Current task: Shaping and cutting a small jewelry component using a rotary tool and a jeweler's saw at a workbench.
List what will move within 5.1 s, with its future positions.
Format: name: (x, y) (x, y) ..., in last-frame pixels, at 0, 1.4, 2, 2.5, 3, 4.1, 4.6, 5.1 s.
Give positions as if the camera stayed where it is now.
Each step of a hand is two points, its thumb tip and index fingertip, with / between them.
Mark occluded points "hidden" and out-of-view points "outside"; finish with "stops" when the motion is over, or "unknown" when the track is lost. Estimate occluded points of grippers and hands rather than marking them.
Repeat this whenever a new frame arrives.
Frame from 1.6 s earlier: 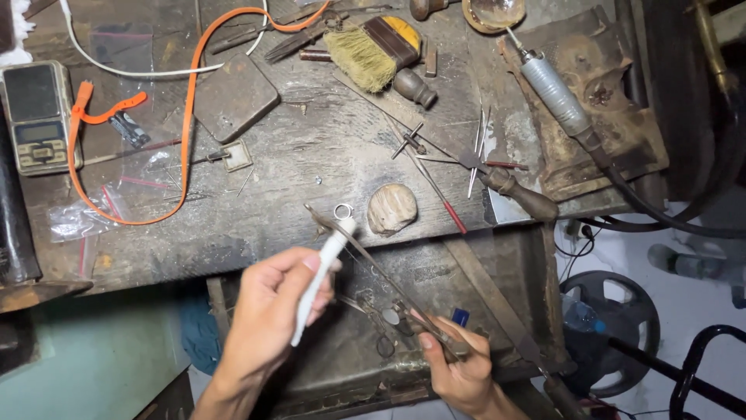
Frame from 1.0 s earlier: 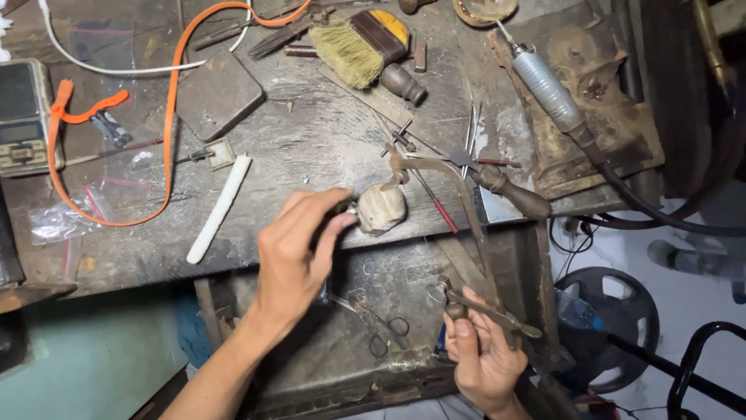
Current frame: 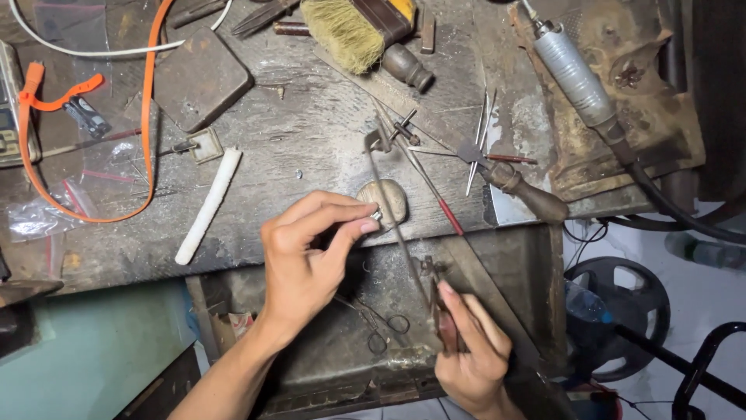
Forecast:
jeweler's saw: (402, 243) (369, 235) (367, 234) (368, 240) (376, 249) (390, 250) (388, 235) (400, 248)
right hand: (447, 310)/(443, 289) (394, 309)/(419, 265) (413, 292)/(418, 265) (412, 294)/(419, 269) (431, 298)/(427, 280) (441, 309)/(430, 287) (426, 298)/(424, 276) (431, 312)/(431, 293)

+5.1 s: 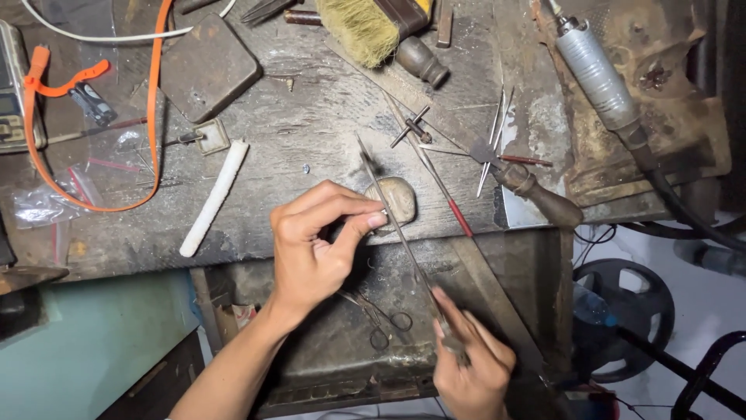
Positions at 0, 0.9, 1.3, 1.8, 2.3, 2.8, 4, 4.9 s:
jeweler's saw: (408, 247) (401, 232) (373, 253) (346, 242) (345, 248) (370, 253) (473, 249) (351, 246)
right hand: (438, 314)/(439, 295) (429, 299)/(432, 278) (437, 305)/(435, 285) (426, 288)/(426, 271) (428, 292)/(428, 276) (430, 300)/(433, 282) (447, 320)/(469, 293) (422, 290)/(422, 273)

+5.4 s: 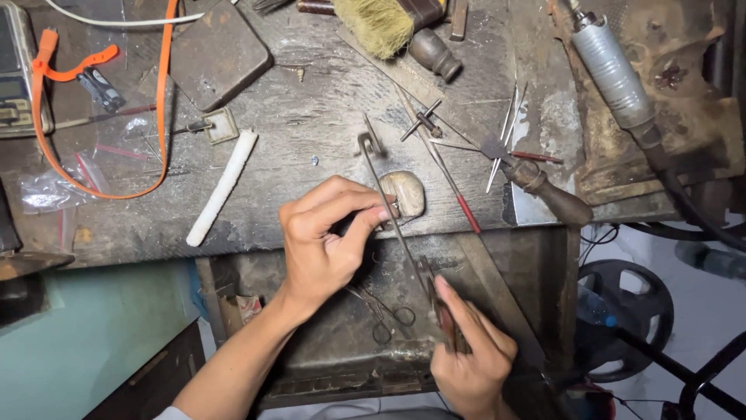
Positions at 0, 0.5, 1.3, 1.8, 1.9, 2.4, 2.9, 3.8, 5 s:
jeweler's saw: (403, 244) (417, 233) (444, 252) (436, 229) (438, 245) (439, 235) (435, 236) (445, 226) (438, 232)

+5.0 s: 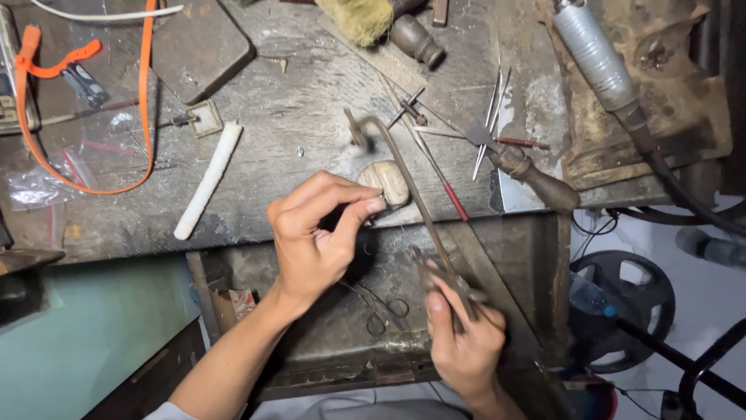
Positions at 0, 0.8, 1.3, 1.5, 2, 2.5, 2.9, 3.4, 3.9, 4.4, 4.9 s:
jeweler's saw: (428, 223) (436, 240) (430, 224) (434, 241) (464, 222) (464, 213) (465, 213) (478, 208) (457, 225) (388, 210) (358, 208)
right hand: (436, 303)/(433, 281) (435, 309)/(431, 290) (432, 302)/(429, 279) (438, 313)/(436, 290) (453, 302)/(451, 277) (447, 297)/(447, 275) (451, 298)/(451, 274) (456, 301)/(462, 276) (442, 303)/(448, 279) (428, 280)/(427, 257) (421, 273)/(418, 251)

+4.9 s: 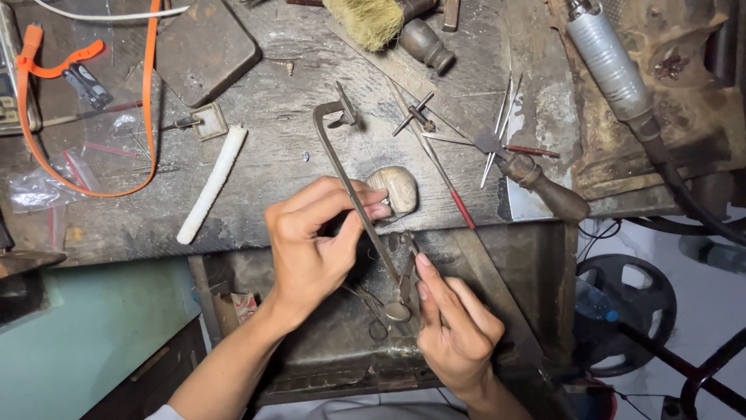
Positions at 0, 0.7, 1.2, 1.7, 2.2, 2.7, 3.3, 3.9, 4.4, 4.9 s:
jeweler's saw: (362, 215) (407, 236) (419, 225) (439, 225) (434, 210) (445, 238) (442, 233) (427, 220) (430, 205) (447, 210)
left hand: (370, 201)/(382, 207) (383, 205)/(384, 203) (385, 206)/(384, 203) (382, 204)/(380, 206) (381, 205)/(383, 207) (381, 205)/(384, 209) (383, 208)/(384, 210) (385, 209)/(384, 210) (380, 202)/(379, 199) (379, 200)/(379, 202)
right hand: (426, 282)/(424, 260) (434, 297)/(435, 282) (433, 296)/(436, 279) (442, 306)/(441, 284) (433, 293)/(429, 276) (438, 309)/(435, 292) (434, 302)/(433, 284) (429, 295)/(432, 275) (423, 291)/(424, 267) (429, 297)/(429, 271)

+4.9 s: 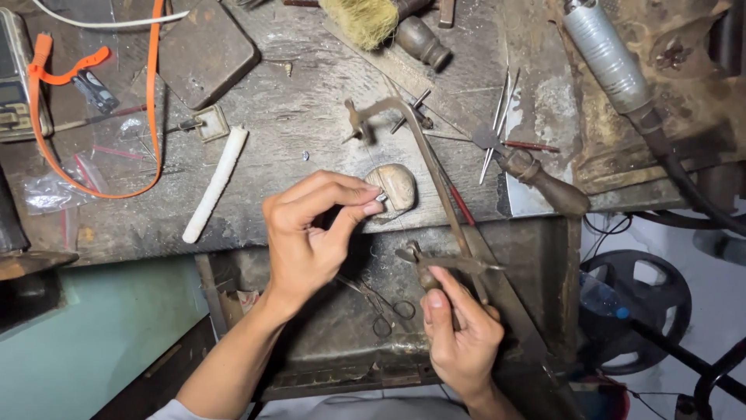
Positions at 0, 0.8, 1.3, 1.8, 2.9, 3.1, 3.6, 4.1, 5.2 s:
jeweler's saw: (448, 208) (446, 220) (444, 216) (442, 210) (448, 197) (451, 200) (460, 217) (374, 253) (465, 218)
white wax candle: (217, 186) (217, 186) (217, 186) (217, 186) (217, 186) (217, 186) (219, 176) (312, 266) (242, 218)
small silver ring: (381, 197) (381, 204) (383, 201) (384, 201) (384, 202) (385, 201) (339, 190) (339, 190) (379, 197)
left hand: (378, 198)/(377, 200) (379, 201)/(377, 200) (382, 204)/(381, 200) (384, 201)/(380, 198) (383, 201)/(381, 199) (381, 204)/(380, 200) (243, 176)/(229, 168) (309, 271)/(322, 265) (379, 211)/(382, 193)
right hand: (431, 293)/(431, 268) (434, 300)/(435, 278) (435, 300)/(437, 281) (432, 294)/(434, 275) (431, 287)/(430, 262) (435, 289)/(433, 268) (444, 305)/(447, 285) (399, 320)/(399, 303) (443, 312)/(457, 283)

